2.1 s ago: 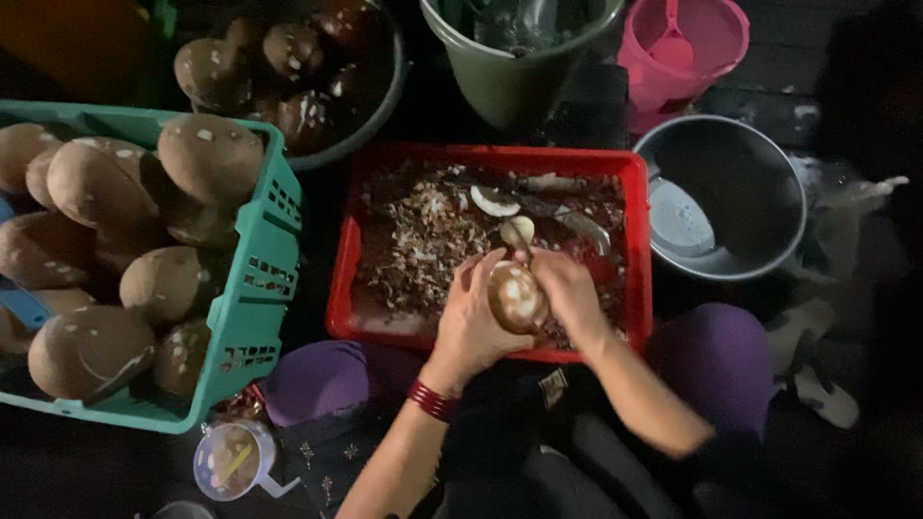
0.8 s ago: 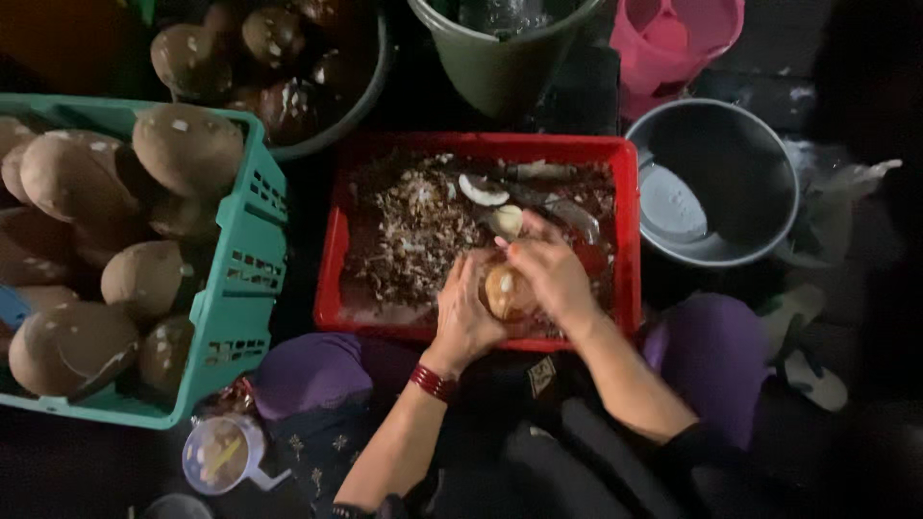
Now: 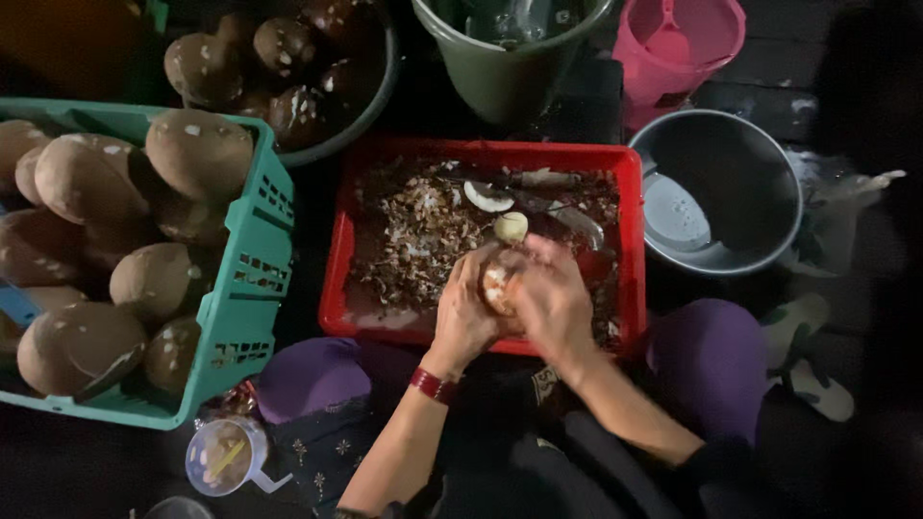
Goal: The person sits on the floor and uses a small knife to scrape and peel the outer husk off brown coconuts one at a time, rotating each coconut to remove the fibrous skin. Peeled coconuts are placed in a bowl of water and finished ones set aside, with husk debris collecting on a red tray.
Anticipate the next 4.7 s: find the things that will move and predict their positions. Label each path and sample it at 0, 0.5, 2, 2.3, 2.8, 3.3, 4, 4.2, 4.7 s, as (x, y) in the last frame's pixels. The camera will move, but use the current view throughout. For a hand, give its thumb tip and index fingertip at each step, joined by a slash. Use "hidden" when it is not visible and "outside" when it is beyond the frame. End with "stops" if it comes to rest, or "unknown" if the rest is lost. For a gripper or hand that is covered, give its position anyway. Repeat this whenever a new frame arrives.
small black-handled knife: hidden hidden (480, 293) (476, 290) (470, 287) (474, 294) (472, 282) (514, 238) (535, 233)
left hand: (530, 312)/(490, 245) (531, 310)/(500, 251) (534, 307)/(506, 252) (520, 313)/(500, 256) (518, 304)/(495, 250) (519, 290)/(502, 242) (529, 306)/(510, 250) (527, 324)/(501, 253) (528, 320)/(513, 249)
right hand: (514, 281)/(512, 275) (509, 287)/(516, 279) (511, 298)/(515, 284) (528, 270)/(521, 262) (508, 295)/(509, 294) (507, 300)/(508, 290) (505, 286)/(500, 262) (506, 258)/(494, 258) (547, 240)/(531, 239)

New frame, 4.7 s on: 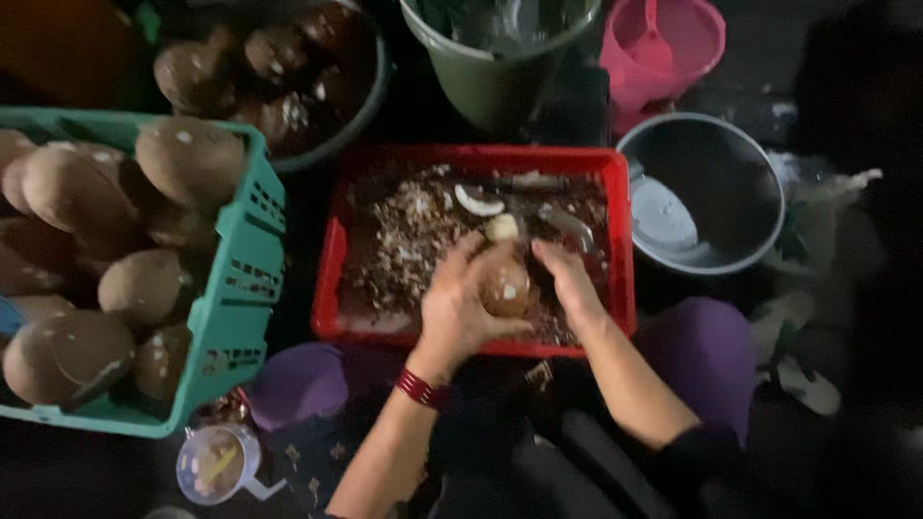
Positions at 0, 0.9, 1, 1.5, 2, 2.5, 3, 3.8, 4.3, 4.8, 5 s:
small black-handled knife: (526, 238) (533, 238) (531, 233) (455, 296) (494, 242) (512, 234) (496, 239) (468, 297) (491, 243) (503, 235) (457, 300)
left hand: (521, 324)/(505, 254) (519, 321)/(500, 242) (521, 316)/(490, 240) (509, 298)/(488, 244) (518, 323)/(492, 260) (510, 323)/(503, 252) (514, 331)/(483, 264) (523, 300)/(490, 240) (522, 319)/(489, 253) (523, 340)/(497, 273) (512, 294)/(506, 254)
right hand: (539, 245)/(523, 244) (534, 248)/(526, 240) (525, 264)/(520, 252) (483, 301)/(483, 281) (504, 260)/(503, 264) (532, 238)/(523, 230) (503, 262)/(497, 273) (495, 306)/(493, 279) (512, 261)/(503, 255) (506, 255)/(491, 258) (493, 314)/(489, 287)

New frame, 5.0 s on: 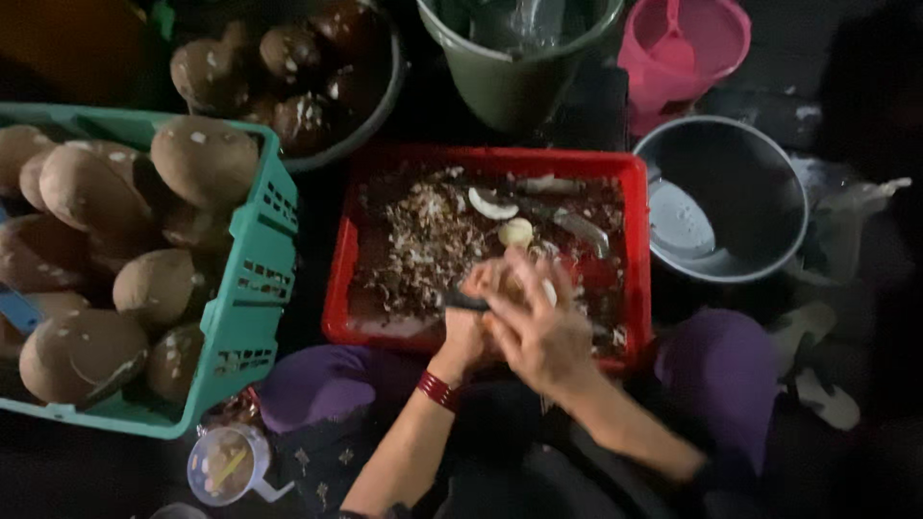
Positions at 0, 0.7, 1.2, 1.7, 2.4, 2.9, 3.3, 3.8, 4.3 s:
small black-handled knife: (467, 301) (532, 237) (522, 228) (482, 278) (487, 286) (531, 240) (548, 231) (542, 233) (529, 227)
left hand: (522, 296)/(517, 256) (531, 338)/(522, 269) (528, 314)/(499, 262) (537, 313)/(511, 253) (524, 288)/(503, 251) (526, 304)/(507, 254) (520, 304)/(514, 255) (530, 299)/(513, 258) (535, 296)/(512, 251)
right hand: (502, 316)/(499, 289) (549, 245)/(532, 245) (522, 265)/(520, 264) (523, 277)/(524, 263) (524, 274)/(522, 265) (534, 250)/(534, 245) (561, 247)/(550, 245) (542, 256)/(532, 243) (538, 246)/(536, 236)

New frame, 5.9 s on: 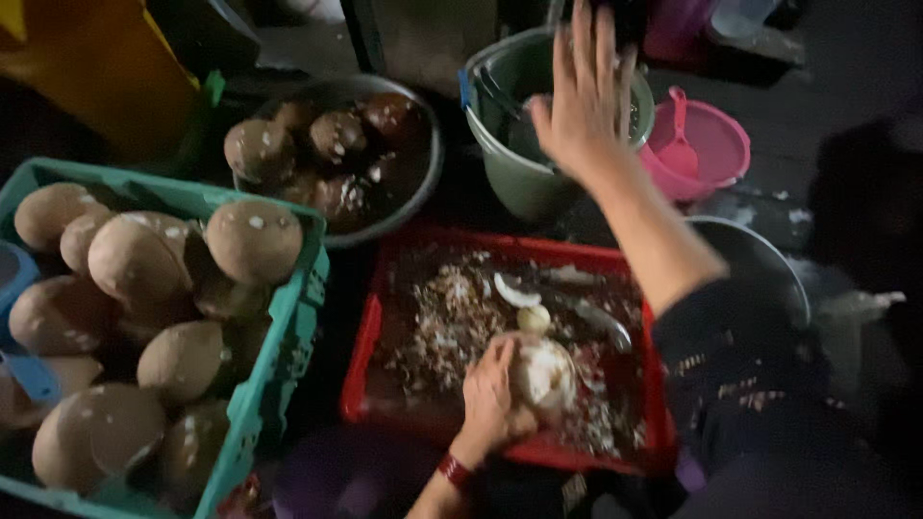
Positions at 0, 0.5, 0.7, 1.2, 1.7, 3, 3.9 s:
coconut with partly peeled brown skin: (539, 378) (552, 409) (545, 395) (528, 364) (516, 350) (509, 352) (509, 357)
small black-handled knife: hidden hidden hidden hidden hidden (472, 358) (478, 328)
left hand: (520, 376)/(518, 333) (520, 387)/(529, 363) (532, 399)/(533, 357) (547, 403)/(514, 326) (527, 377)/(495, 305) (519, 375)/(501, 322) (529, 387)/(500, 328)

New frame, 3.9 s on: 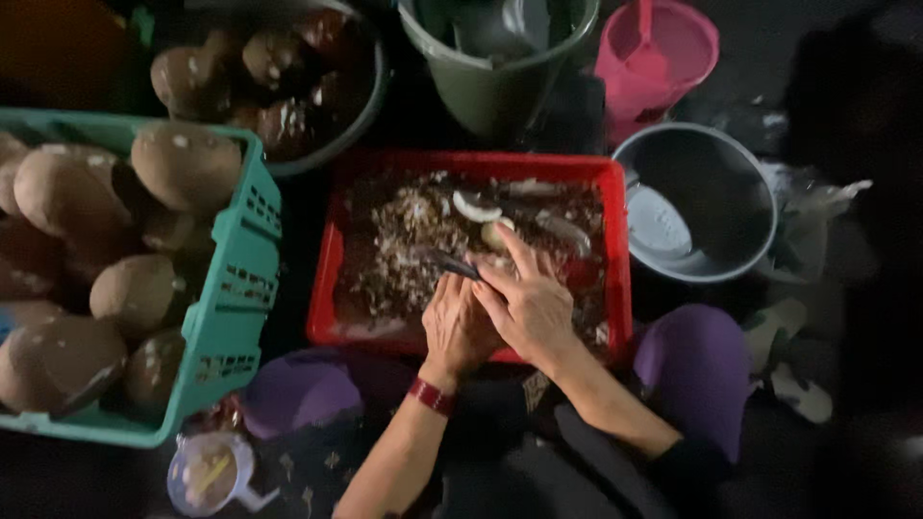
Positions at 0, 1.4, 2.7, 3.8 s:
small black-handled knife: (457, 267) (467, 260) hidden (505, 237)
right hand: (487, 281)/(492, 267) (489, 282)/(495, 276) (511, 271)/(507, 268) (511, 267)/(502, 267)

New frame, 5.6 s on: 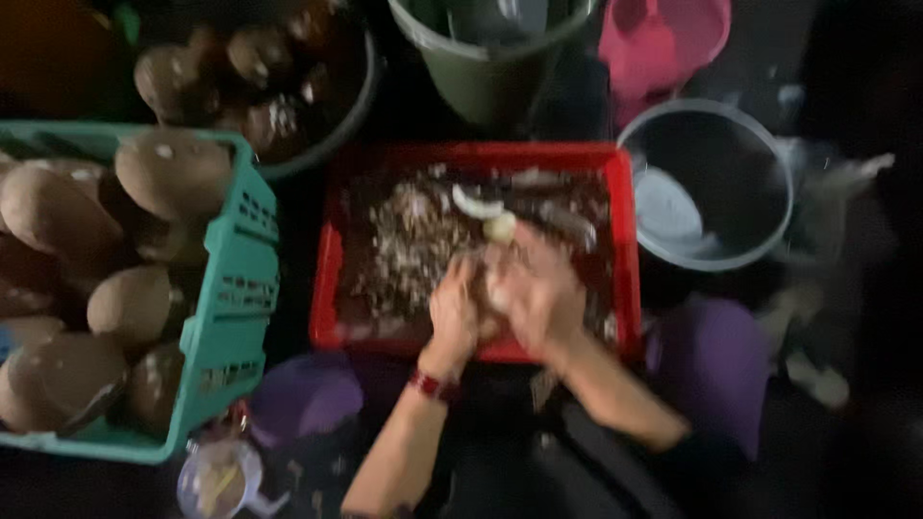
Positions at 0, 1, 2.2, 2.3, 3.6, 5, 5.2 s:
coconut with partly peeled brown skin: (493, 285) (499, 274) (499, 282) (496, 284) (509, 267) (557, 277) (547, 275)
small black-handled knife: hidden (514, 223) (491, 230) (497, 225) (543, 233) (591, 253) (568, 264)
broken white coconut piece: hidden hidden hidden hidden (457, 264) (408, 312) (408, 312)
left hand: (521, 298)/(491, 245) (519, 296)/(503, 239) (505, 299)/(480, 242) (512, 308)/(491, 250) (439, 258)/(422, 233) (267, 199)/(159, 136) (263, 190)/(151, 140)
right hand: (528, 241)/(528, 238) (532, 235)/(520, 237) (506, 260)/(499, 259) (516, 241)/(503, 240) (531, 250)/(534, 237) (587, 289)/(579, 266) (570, 289)/(563, 276)

